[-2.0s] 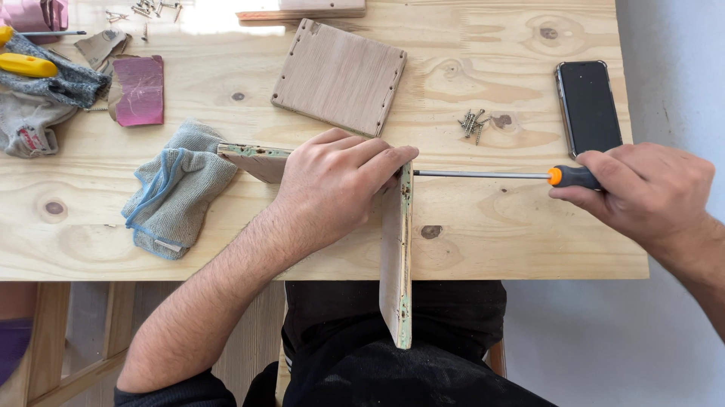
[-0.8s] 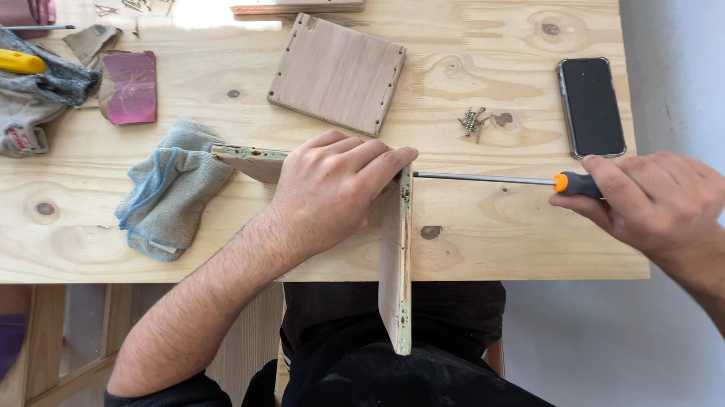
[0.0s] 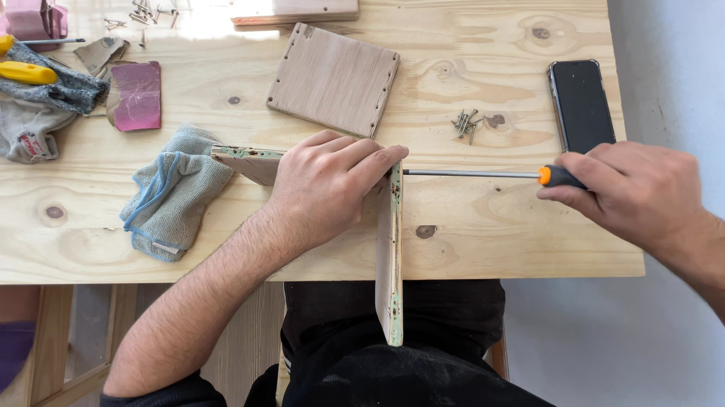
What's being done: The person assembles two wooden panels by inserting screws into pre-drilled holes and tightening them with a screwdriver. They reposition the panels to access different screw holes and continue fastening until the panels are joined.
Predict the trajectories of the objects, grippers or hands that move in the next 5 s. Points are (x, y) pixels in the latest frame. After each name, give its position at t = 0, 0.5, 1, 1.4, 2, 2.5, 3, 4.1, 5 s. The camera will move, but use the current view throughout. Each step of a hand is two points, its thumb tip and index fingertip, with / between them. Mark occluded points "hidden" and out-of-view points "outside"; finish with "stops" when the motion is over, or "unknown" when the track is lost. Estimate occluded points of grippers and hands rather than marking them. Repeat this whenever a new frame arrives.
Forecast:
screwdriver with black and orange handle: (534, 175) (534, 171) (523, 185) (533, 172) (530, 186) (502, 189) (568, 157) stops
L-shaped pair of joined wooden panels: (387, 203) (388, 202) (390, 203) (392, 204) (392, 204) (395, 186) (392, 182) (440, 188) (449, 160)
square wooden panel with drilled holes: (333, 80) (333, 80) (333, 80) (333, 80) (333, 80) (333, 80) (333, 80) (340, 73) (325, 65)
left hand: (357, 169)/(399, 154) (361, 166)/(397, 151) (364, 163)/(404, 150) (369, 158)/(404, 154) (372, 160)/(408, 143) (347, 171)/(341, 124) (259, 180)/(224, 133) (377, 141)/(363, 90) (361, 115)/(391, 99)
right hand: (538, 190)/(569, 164) (536, 188)/(572, 145) (536, 189)/(553, 215) (531, 189)/(566, 157) (542, 202)/(542, 203) (515, 205)/(529, 189) (447, 280)/(462, 244) (470, 279)/(478, 256) (521, 220)/(524, 198)

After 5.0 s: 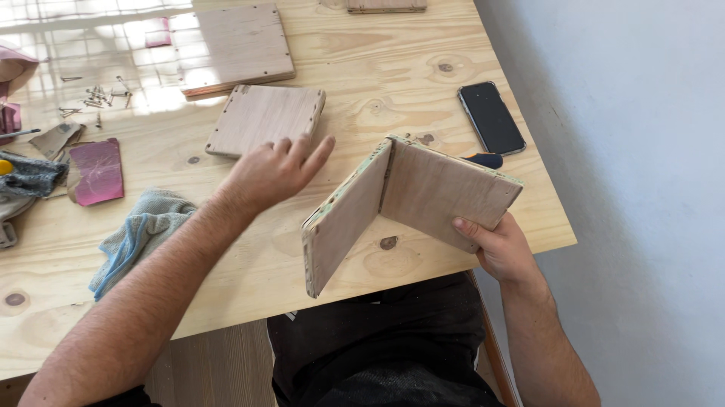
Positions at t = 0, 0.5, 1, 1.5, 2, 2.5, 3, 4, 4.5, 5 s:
L-shaped pair of joined wooden panels: (389, 181) (391, 175) (393, 173) (390, 177) (355, 163) (308, 155) (299, 153) (297, 113) stops
square wooden panel with drilled holes: (266, 121) (217, 71) (167, 219) (203, 286) (246, 309) (219, 333) (225, 309) (232, 253) (258, 235) (286, 220)
left hand: (305, 156)/(328, 140) (206, 83)/(188, 59) (53, 215)/(71, 213) (117, 262)/(149, 248) (143, 273)/(182, 250) (129, 298)/(164, 287) (132, 290)/(164, 281) (312, 248)/(276, 226) (344, 228)/(314, 220) (359, 211)/(335, 166)
right hand: (457, 219)/(455, 200) (454, 218)/(452, 198) (453, 217)/(451, 196) (451, 213)/(451, 196) (414, 198)/(419, 179) (371, 176)/(383, 156) (361, 178)/(361, 150) (331, 196)/(333, 163) (371, 207)/(340, 183) (348, 219)/(345, 189)

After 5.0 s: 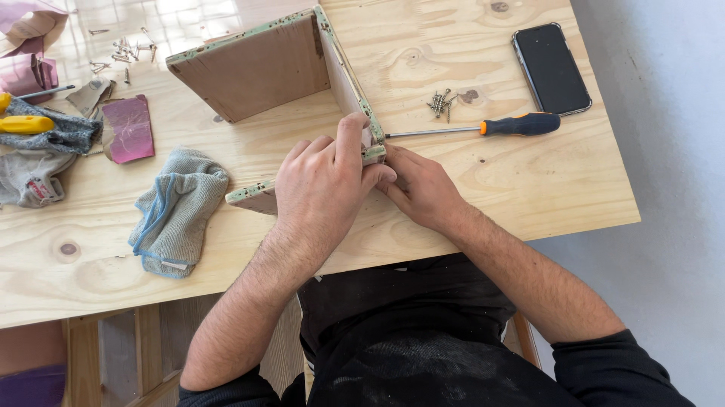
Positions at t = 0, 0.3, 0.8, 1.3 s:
left hand: (386, 173)/(359, 122) (389, 171)/(364, 120) (376, 171)/(355, 119) (384, 158)/(370, 116)
right hand: (374, 181)/(372, 148) (378, 176)/(375, 157) (382, 177)/(377, 157) (382, 177)/(380, 167)

